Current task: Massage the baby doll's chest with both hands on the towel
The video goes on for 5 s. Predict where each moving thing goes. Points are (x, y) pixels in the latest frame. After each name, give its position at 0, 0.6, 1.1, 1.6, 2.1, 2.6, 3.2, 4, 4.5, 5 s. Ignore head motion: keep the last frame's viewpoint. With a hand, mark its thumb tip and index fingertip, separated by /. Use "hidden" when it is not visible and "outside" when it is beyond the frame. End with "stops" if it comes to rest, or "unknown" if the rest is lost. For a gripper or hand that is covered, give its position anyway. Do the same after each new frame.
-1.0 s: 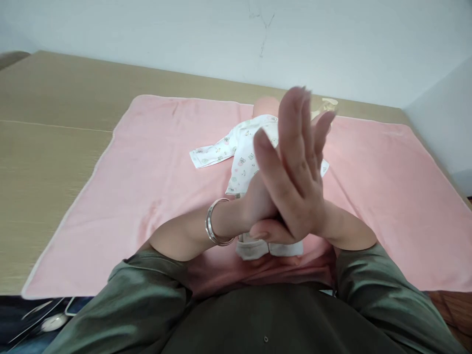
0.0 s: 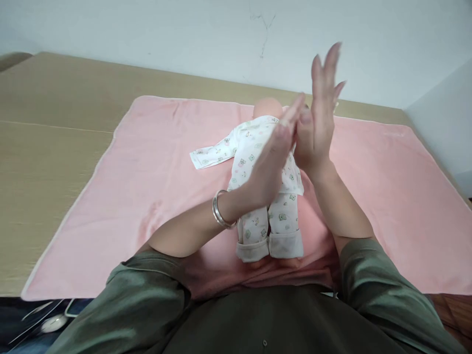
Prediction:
left hand: (276, 120)/(311, 109) (255, 135)/(263, 126) (257, 136)/(262, 128) (264, 138)/(267, 133) (264, 137)/(265, 137) (262, 133)/(261, 133) (266, 135)/(262, 133) (265, 136)/(262, 137) (265, 136)/(264, 137) (266, 136)/(265, 132)
right hand: (312, 101)/(304, 58) (266, 135)/(261, 124) (274, 133)/(275, 124) (274, 130)/(272, 124) (275, 135)/(271, 139) (272, 136)/(271, 143) (273, 137)/(273, 146) (273, 139)/(273, 148) (272, 134)/(273, 138) (273, 133)/(276, 132)

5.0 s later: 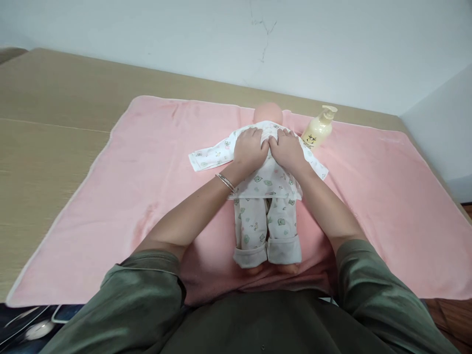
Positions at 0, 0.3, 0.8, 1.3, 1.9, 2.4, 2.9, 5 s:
left hand: (265, 140)/(264, 135) (263, 139)/(261, 129) (256, 140)/(261, 132) (254, 141)/(259, 133) (253, 140)/(263, 131) (292, 100)/(306, 104) (298, 101)/(306, 106) unknown
right hand: (272, 136)/(275, 136) (269, 142)/(267, 140) (274, 132)/(270, 120) (268, 140)/(265, 129) (267, 143)/(265, 137) (332, 103)/(333, 85) (314, 107)/(311, 106) unknown

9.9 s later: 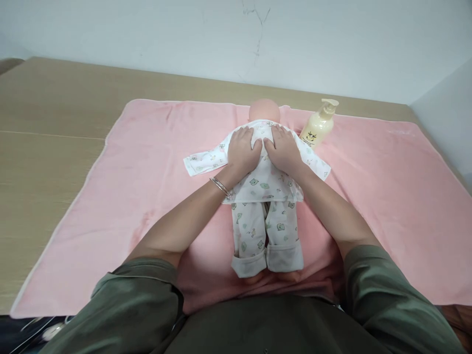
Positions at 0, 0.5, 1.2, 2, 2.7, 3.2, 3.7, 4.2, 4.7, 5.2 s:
left hand: (257, 139)/(255, 129) (258, 139)/(255, 129) (257, 138)/(256, 131) (262, 143)/(258, 136) (257, 140)/(256, 130) (258, 140)/(256, 129) (260, 142)/(257, 130) (267, 148)/(262, 134) (261, 142)/(257, 131) (257, 140)/(256, 128)
right hand: (267, 139)/(270, 126) (267, 139)/(270, 126) (267, 144)/(266, 136) (269, 139)/(271, 135) (268, 139)/(275, 128) (267, 139)/(276, 128) (269, 139)/(273, 129) (274, 133)/(274, 135) (272, 138)/(273, 141) (263, 147)/(265, 134)

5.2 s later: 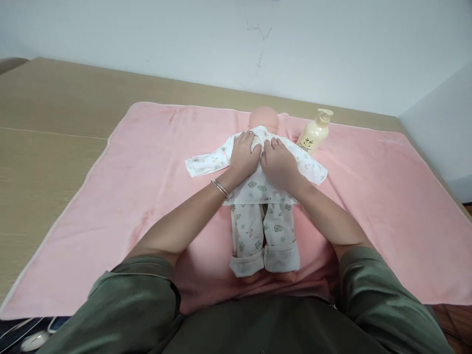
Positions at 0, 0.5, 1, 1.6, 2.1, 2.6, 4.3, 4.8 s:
left hand: (257, 145)/(256, 133) (251, 145)/(251, 132) (251, 146)/(252, 134) (255, 131)/(259, 132) (291, 89)/(307, 99) (296, 95)/(310, 108) (227, 120)/(285, 103) unknown
right hand: (263, 151)/(265, 139) (269, 142)/(265, 124) (265, 146)/(263, 132) (285, 131)/(276, 120) (332, 106)/(321, 105) (310, 117)/(312, 107) (217, 243)/(250, 140) unknown

